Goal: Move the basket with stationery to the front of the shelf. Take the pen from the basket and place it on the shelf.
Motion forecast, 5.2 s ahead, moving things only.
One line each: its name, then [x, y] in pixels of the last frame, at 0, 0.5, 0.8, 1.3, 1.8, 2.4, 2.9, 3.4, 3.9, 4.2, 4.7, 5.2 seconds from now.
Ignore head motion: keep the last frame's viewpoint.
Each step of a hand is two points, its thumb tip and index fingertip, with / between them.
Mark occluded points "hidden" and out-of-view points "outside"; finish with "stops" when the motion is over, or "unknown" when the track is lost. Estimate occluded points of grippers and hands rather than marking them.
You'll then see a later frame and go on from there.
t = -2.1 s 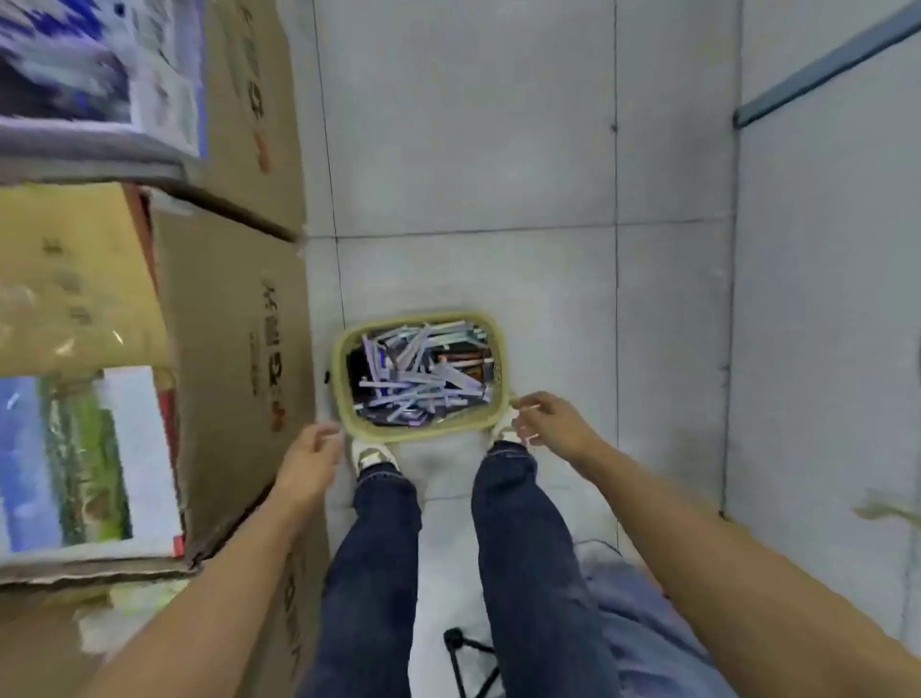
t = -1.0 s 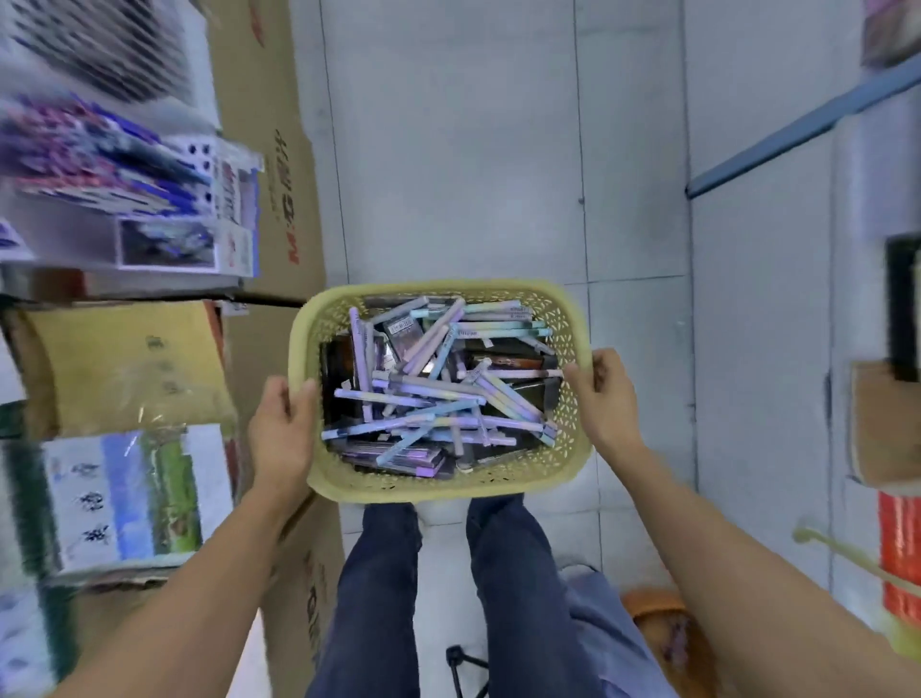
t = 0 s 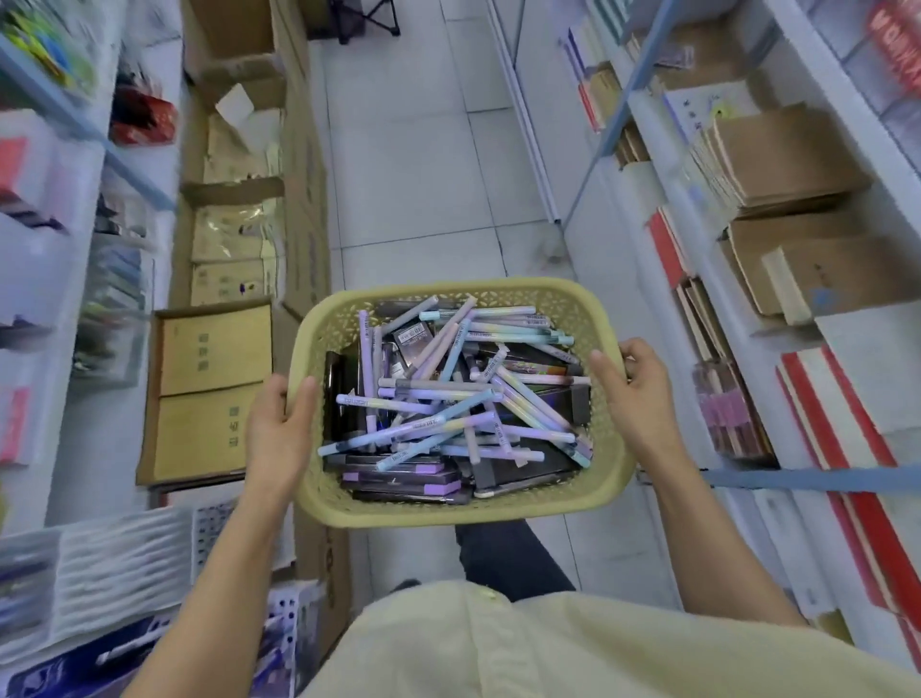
yellow plastic basket of stationery: [463, 402] [423, 66] outside outside outside outside outside outside outside outside outside outside
left hand: [310, 376]/[306, 398] [303, 52]/[300, 88] outside outside outside outside outside outside outside outside outside outside
right hand: [592, 349]/[598, 360] [526, 39]/[533, 54] outside outside outside outside outside outside outside outside [480, 2]/[476, 6] [479, 22]/[478, 27]

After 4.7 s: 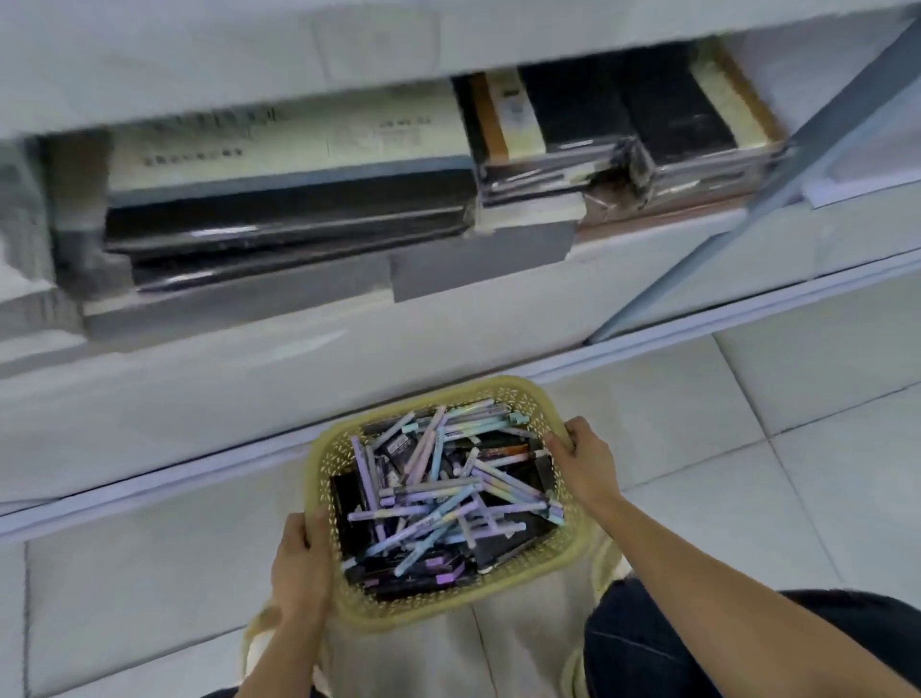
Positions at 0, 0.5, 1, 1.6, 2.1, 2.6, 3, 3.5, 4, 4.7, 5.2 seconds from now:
yellow plastic basket of stationery: [449, 501] [428, 487] [434, 509] [434, 509] [434, 509] [434, 509] [434, 509] [434, 509] hidden hidden hidden
bunch of pastel pens: hidden hidden hidden [410, 431] [410, 456] [331, 459] [89, 387] hidden hidden hidden hidden
mint green pen: hidden hidden hidden hidden hidden [449, 382] [354, 403] [241, 242] hidden hidden hidden
left hand: [314, 508]/[321, 533] [320, 488]/[320, 504] [437, 493]/[432, 455] [419, 435]/[417, 438] [444, 456]/[453, 453] [372, 448]/[380, 469] [193, 379]/[210, 415] unknown
right hand: [549, 430]/[561, 440] [525, 433]/[536, 437] [471, 485]/[474, 452] [481, 412]/[498, 430] [426, 408]/[420, 422] [442, 346]/[447, 374] [433, 399]/[389, 346] [149, 321]/[263, 192] unknown

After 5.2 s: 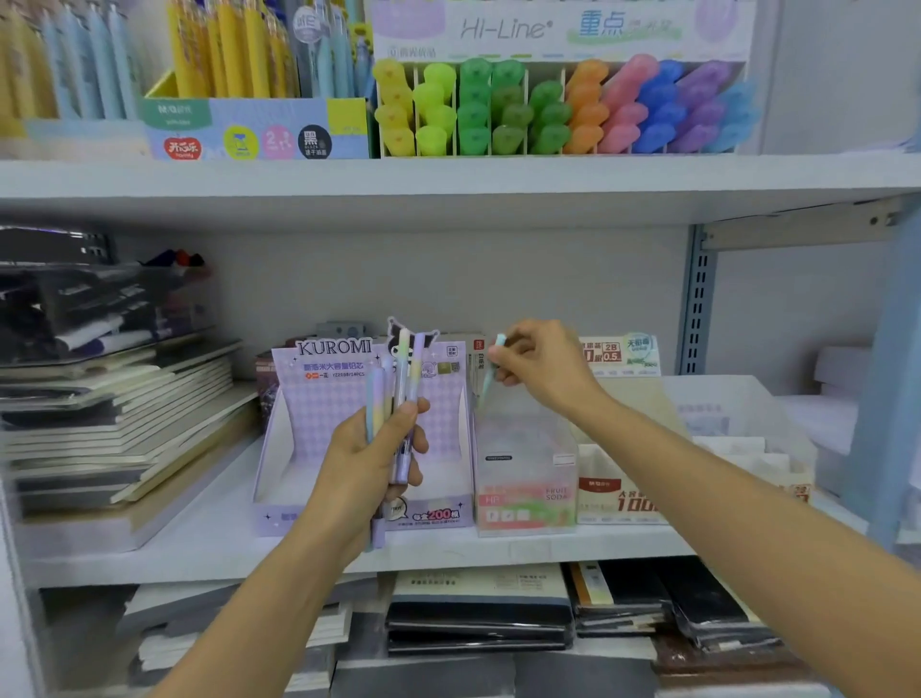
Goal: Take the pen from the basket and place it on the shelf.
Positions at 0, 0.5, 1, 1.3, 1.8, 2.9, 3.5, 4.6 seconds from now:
bunch of pastel pens: [391, 414] [393, 403] [411, 406] [411, 406] [386, 423] [414, 403] [410, 415] [387, 403]
mint green pen: [489, 377] [494, 377] [494, 393] [485, 406] stops
lilac and yellow gradient pen: hidden hidden hidden [437, 405] [484, 378] [538, 340] [510, 395] [506, 405]
pale pink pen: hidden hidden hidden hidden [394, 383] [428, 365] [449, 381] [465, 376]
left hand: [411, 399]/[428, 402] [410, 400]/[430, 401] [431, 401]/[450, 401] [438, 405]/[451, 405] [437, 409]/[436, 408] [445, 363]/[457, 399] [442, 392]/[457, 404] [440, 362]/[438, 364]
right hand: [491, 352]/[495, 353] [496, 346]/[499, 351] [492, 358]/[501, 343] [488, 366]/[488, 365] [527, 340]/[525, 341] [555, 291]/[550, 294] [514, 353]/[512, 341] [530, 421]/[528, 435]

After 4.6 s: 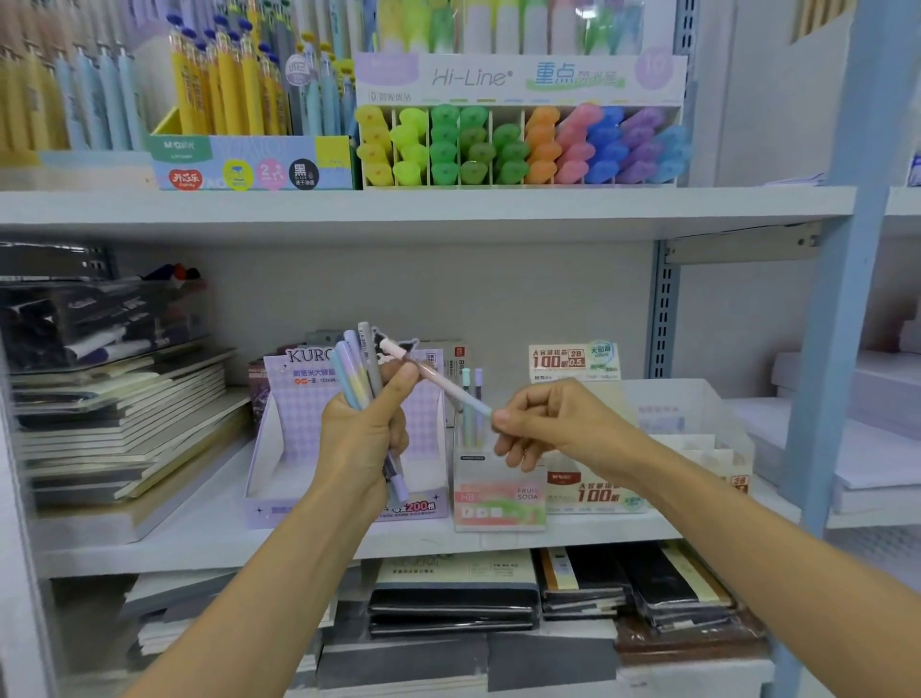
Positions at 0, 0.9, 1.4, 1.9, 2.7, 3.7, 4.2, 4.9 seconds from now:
bunch of pastel pens: [367, 403] [409, 419] [404, 426] [408, 433] [368, 405] [417, 426] [415, 436] [380, 440]
pale pink pen: [439, 380] [502, 378] [491, 394] [489, 407] stops
grey pen: [373, 377] [425, 397] [419, 406] [423, 407] [443, 381] [502, 399] [498, 406] [502, 410]
lilac and yellow gradient pen: hidden hidden hidden hidden [373, 395] [430, 413] [431, 421] [465, 384]
light blue pen: [355, 387] [404, 425] [403, 433] [404, 438] [365, 404] [417, 435] [415, 441] [387, 439]
lilac and yellow gradient pen: hidden hidden hidden hidden [353, 407] [406, 439] [404, 448] [377, 450]
left hand: [413, 367]/[413, 369] [431, 395]/[457, 400] [425, 388]/[455, 387] [429, 395]/[460, 403] [417, 371]/[421, 377] [433, 396]/[457, 394] [437, 395]/[463, 394] [431, 405]/[439, 415]
right hand: [493, 419]/[493, 431] [502, 342]/[509, 344] [485, 357]/[496, 351] [489, 367]/[490, 363] [500, 404]/[508, 422] [505, 365]/[503, 364] [495, 373]/[495, 364] [523, 349]/[524, 362]

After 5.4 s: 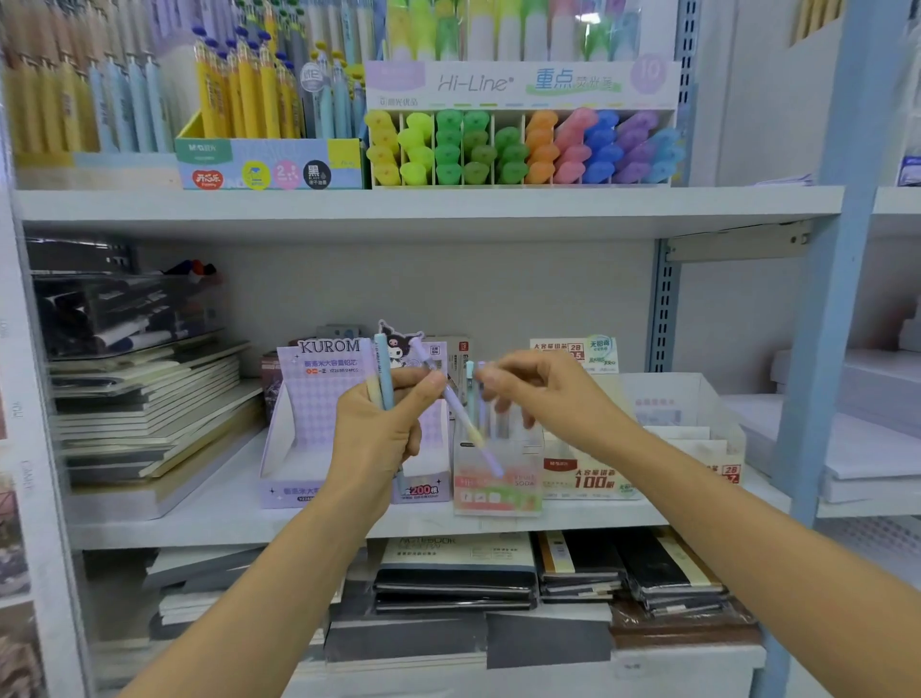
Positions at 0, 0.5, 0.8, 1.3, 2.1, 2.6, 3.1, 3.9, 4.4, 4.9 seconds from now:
bunch of pastel pens: [383, 394] [406, 411] [424, 406] [427, 415] hidden hidden hidden hidden hidden hidden
lilac and yellow gradient pen: [458, 407] [524, 357] [518, 391] [514, 395] [512, 404] stops
light blue pen: [387, 396] [409, 416] [426, 406] [432, 405] [448, 377] [446, 406] [489, 358] [474, 394] [467, 404] [467, 404]
lilac and yellow gradient pen: [376, 403] [400, 418] [415, 412] [421, 428] [387, 425] [379, 404] [404, 408] [410, 398] [422, 411] [437, 378]
left hand: [436, 373]/[433, 380] [413, 384]/[435, 387] [433, 375]/[459, 378] [437, 404]/[464, 396] [429, 401]/[440, 396] [428, 380]/[427, 382] [407, 387]/[434, 388] [416, 403]/[435, 396] [423, 418]/[425, 409] [419, 391]/[421, 375]
right hand: [482, 372]/[471, 380] [528, 314]/[527, 315] [516, 356]/[517, 355] [508, 359]/[511, 351] [509, 337]/[506, 338] [478, 384]/[463, 390] [503, 311]/[499, 310] [473, 366]/[475, 363] [472, 345]/[469, 332] [498, 390]/[493, 379]

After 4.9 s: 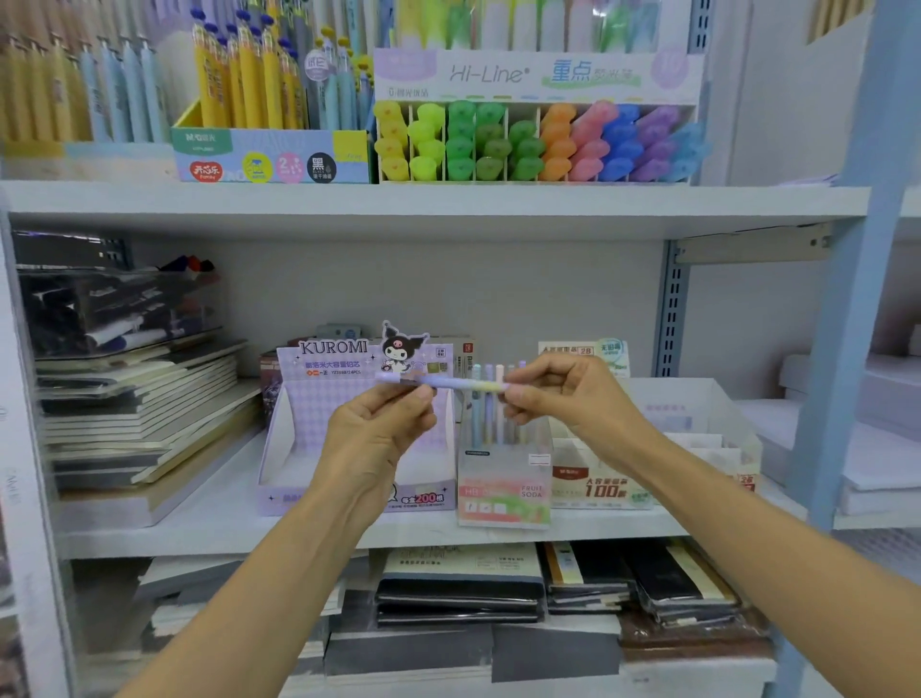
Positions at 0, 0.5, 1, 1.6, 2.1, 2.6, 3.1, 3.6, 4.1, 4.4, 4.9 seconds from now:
lilac and yellow gradient pen: [446, 383] [480, 414] [512, 385] [491, 403] [487, 426] hidden hidden hidden hidden hidden hidden
left hand: [427, 397]/[429, 380] [473, 390]/[473, 367] [484, 480]/[485, 432] [479, 477]/[479, 426] [452, 521]/[451, 477] outside outside outside outside outside outside
right hand: [510, 397]/[504, 385] [474, 349]/[461, 333] [523, 348]/[522, 351] [484, 367]/[493, 361] [507, 420]/[509, 412] outside outside outside outside outside outside

